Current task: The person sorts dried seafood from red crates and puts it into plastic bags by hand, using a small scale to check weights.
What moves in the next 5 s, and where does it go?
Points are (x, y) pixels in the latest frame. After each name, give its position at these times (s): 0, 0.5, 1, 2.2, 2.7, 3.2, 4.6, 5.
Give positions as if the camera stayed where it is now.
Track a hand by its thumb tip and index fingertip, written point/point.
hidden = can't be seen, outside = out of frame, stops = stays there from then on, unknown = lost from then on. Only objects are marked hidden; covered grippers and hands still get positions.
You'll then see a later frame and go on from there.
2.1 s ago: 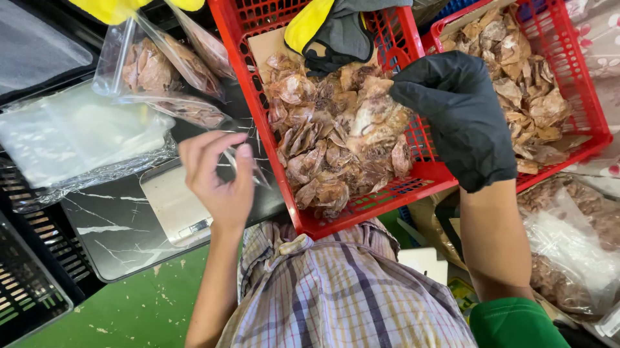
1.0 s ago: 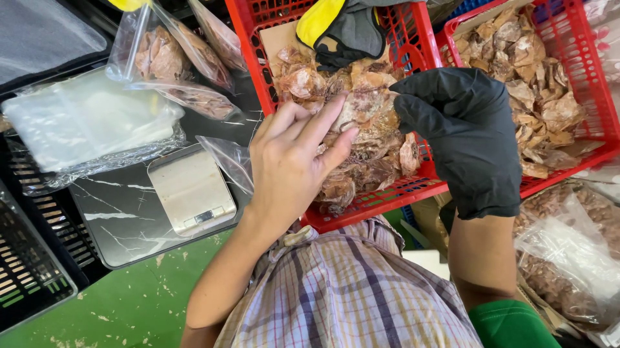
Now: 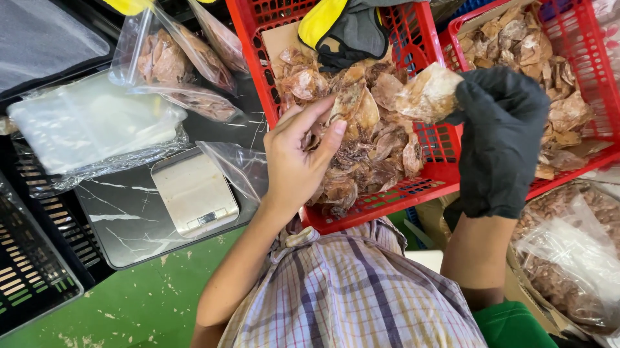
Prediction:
yellow and grey cloth: (346, 24) (346, 24) (346, 24) (359, 0) (391, 24) (390, 17) (404, 27) (404, 23)
dried squid piece: (351, 111) (263, 106) (242, 126) (281, 98) (335, 92) (329, 90) (337, 74) (335, 74)
dried squid piece: (428, 94) (355, 106) (274, 41) stops
left hand: (342, 124)/(333, 97) (257, 117)/(264, 98) (231, 135)/(230, 114) (281, 115)/(264, 97) (341, 106)/(334, 88) (335, 106)/(329, 88) (340, 88)/(333, 69) (341, 91)/(334, 73)
right hand: (460, 85)/(465, 98) (371, 104)/(373, 103) (293, 99)/(293, 53) (362, 39)/(360, 12) (345, 95)/(348, 83) (344, 68)/(348, 60) (351, 68)/(359, 56) (346, 74)/(351, 63)

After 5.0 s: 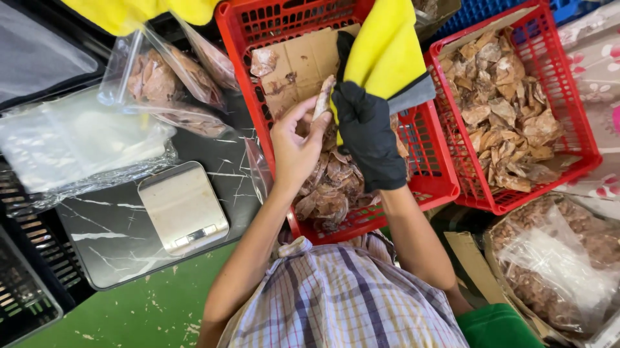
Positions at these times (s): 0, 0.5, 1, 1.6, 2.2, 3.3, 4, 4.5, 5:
yellow and grey cloth: (387, 56) (393, 60) (405, 56) (416, 64) (410, 81) (410, 73) (411, 88) (413, 98) (414, 103)
dried squid piece: (324, 99) (331, 98) (337, 106) (349, 111) (352, 104) (374, 105) (358, 130) (355, 135) (330, 173)
dried squid piece: (263, 62) (263, 62) (263, 62) (263, 62) (263, 62) (263, 62) (263, 62) (263, 62) (283, 60)
left hand: (329, 114)/(322, 97) (335, 114)/(330, 98) (340, 123)/(336, 105) (347, 128)/(340, 104) (347, 122)/(337, 95) (361, 134)/(347, 105) (346, 159)/(346, 131) (344, 162)/(347, 136) (262, 56)/(273, 55)
right hand: (334, 97)/(338, 86) (335, 112)/(344, 91) (345, 79)/(350, 67) (387, 93)/(388, 75) (400, 98)/(410, 88) (390, 115)/(408, 106) (408, 126)/(423, 113) (437, 123)/(456, 111) (479, 128)/(484, 111)

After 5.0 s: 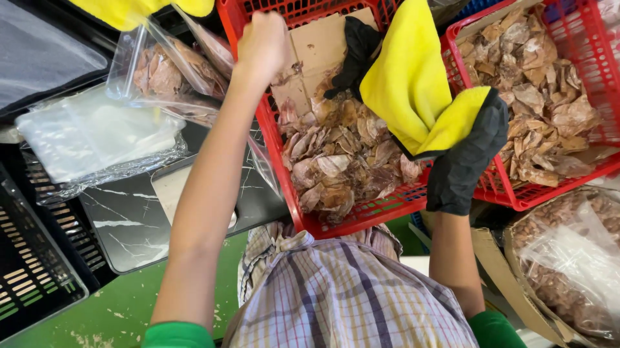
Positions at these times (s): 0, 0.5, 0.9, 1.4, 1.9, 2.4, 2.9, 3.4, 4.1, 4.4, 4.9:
yellow and grey cloth: (415, 92) (419, 95) (412, 79) (415, 65) (412, 67) (410, 65) (408, 71) (406, 75) (404, 86) (406, 86) (400, 89)
dried squid piece: (296, 49) (318, 46) (332, 44) (367, 86) (346, 80) (341, 71) (343, 88) (333, 99) (338, 108) (342, 111) (360, 119)
left hand: (264, 47)/(276, 45) (264, 48)/(260, 37) (326, 50)/(323, 41) (360, 88)/(362, 80) (346, 90)/(352, 83) (336, 82)/(342, 74) (338, 103)/(340, 95) (332, 112)/(334, 105) (316, 115)/(321, 101) (321, 116)/(326, 102) (340, 136)/(360, 126)
right hand: (493, 118)/(499, 99) (485, 135)/(486, 117) (446, 114)/(442, 105) (379, 102)/(397, 86) (359, 66)/(364, 57) (351, 72)/(355, 57) (347, 96)/(350, 82) (340, 104)/(341, 92) (427, 110)/(421, 99) (380, 126)/(388, 107) (396, 91)/(397, 83)

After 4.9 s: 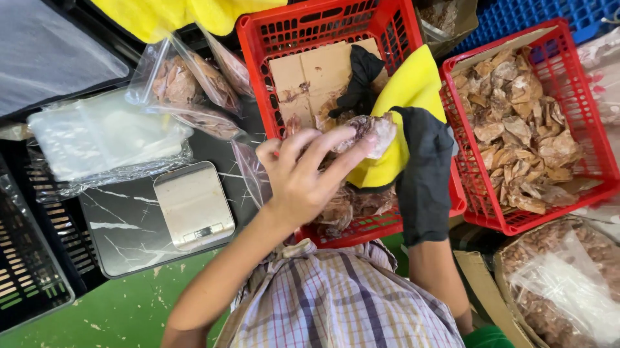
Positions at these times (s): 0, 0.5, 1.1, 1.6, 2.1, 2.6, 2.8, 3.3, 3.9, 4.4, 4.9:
dried squid piece: (368, 135) (368, 136) (364, 143) (352, 135) (365, 144) (366, 145) (367, 152) (364, 156) (364, 158) (343, 140) (332, 117)
left hand: (351, 149)/(371, 141) (335, 150)/(327, 112) (342, 153)/(345, 132) (343, 139)/(349, 138) (344, 157)/(357, 147) (356, 165)/(344, 134) (358, 175)/(348, 138) (328, 146)/(338, 140) (329, 147)/(342, 143) (339, 138)/(346, 135) (318, 130)/(325, 125)
right hand: (401, 113)/(402, 106) (394, 128)/(405, 120) (398, 127)/(408, 116) (374, 140)/(394, 124) (397, 132)/(394, 124) (381, 162)/(394, 145) (383, 167)/(387, 150) (388, 170)/(398, 150) (387, 164)/(384, 150) (387, 124)/(399, 111) (329, 125)/(334, 116)

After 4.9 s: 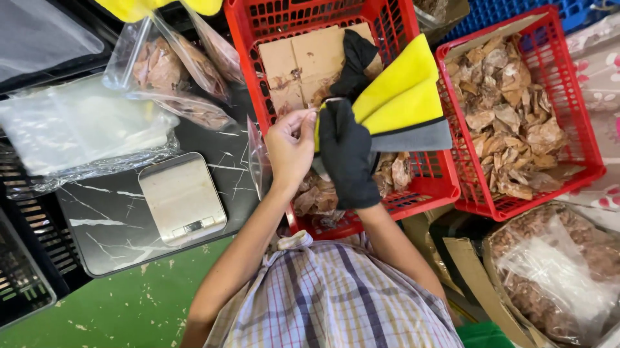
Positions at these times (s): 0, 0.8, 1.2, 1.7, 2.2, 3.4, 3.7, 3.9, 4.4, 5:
yellow and grey cloth: (402, 102) (404, 98) (405, 101) (407, 95) (401, 100) (407, 102) (408, 102) (393, 101) (327, 28) (343, 50)
dried squid piece: (327, 103) (333, 107) (334, 98) (334, 101) (330, 110) (367, 97) (372, 111) (353, 103) (288, 89) (341, 135)
left hand: (312, 117)/(320, 112) (316, 117)/(325, 108) (317, 111)/(328, 107) (314, 109)/(323, 103) (318, 108)/(330, 104) (321, 92)/(335, 95) (324, 98)/(337, 99) (303, 95)/(318, 95) (250, 91)/(261, 87) (255, 226)/(233, 141)
right hand: (323, 112)/(329, 103) (359, 84)/(362, 74) (344, 105)/(344, 89) (351, 91)/(355, 78) (345, 106)/(348, 91) (328, 145)/(335, 129) (338, 136)/(343, 118) (335, 113)/(337, 96) (314, 51)/(306, 41) (347, 132)/(333, 127)

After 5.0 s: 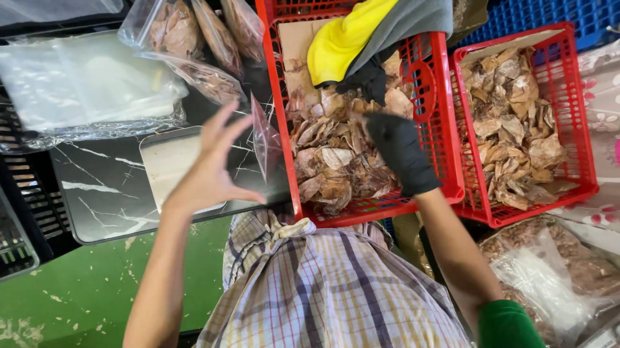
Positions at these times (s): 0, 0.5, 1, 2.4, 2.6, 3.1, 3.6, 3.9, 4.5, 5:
clear plastic zip bag: (265, 140) (263, 137) (258, 140) (258, 157) (267, 160) (274, 151) (256, 149) (258, 146) (263, 145) (267, 139)
dried squid piece: (358, 123) (352, 130) (352, 135) (347, 144) (349, 144) (381, 145) (370, 149) (363, 154) (359, 145) (365, 146)
left hand: (268, 204)/(254, 114) (298, 179)/(274, 113) (292, 177)/(266, 115) (301, 201)/(266, 138) (306, 212)/(276, 143) (303, 179)/(285, 136) (310, 190)/(318, 139) (318, 179)/(346, 137) (320, 176)/(353, 136) (326, 167)/(366, 128)
right hand: (365, 120)/(351, 114) (361, 146)/(351, 122) (367, 132)/(369, 117) (352, 147)/(354, 115) (350, 148)/(358, 121) (377, 148)/(382, 122) (375, 147)/(372, 119) (369, 153)/(365, 124) (361, 154)/(357, 124) (368, 156)/(368, 123)

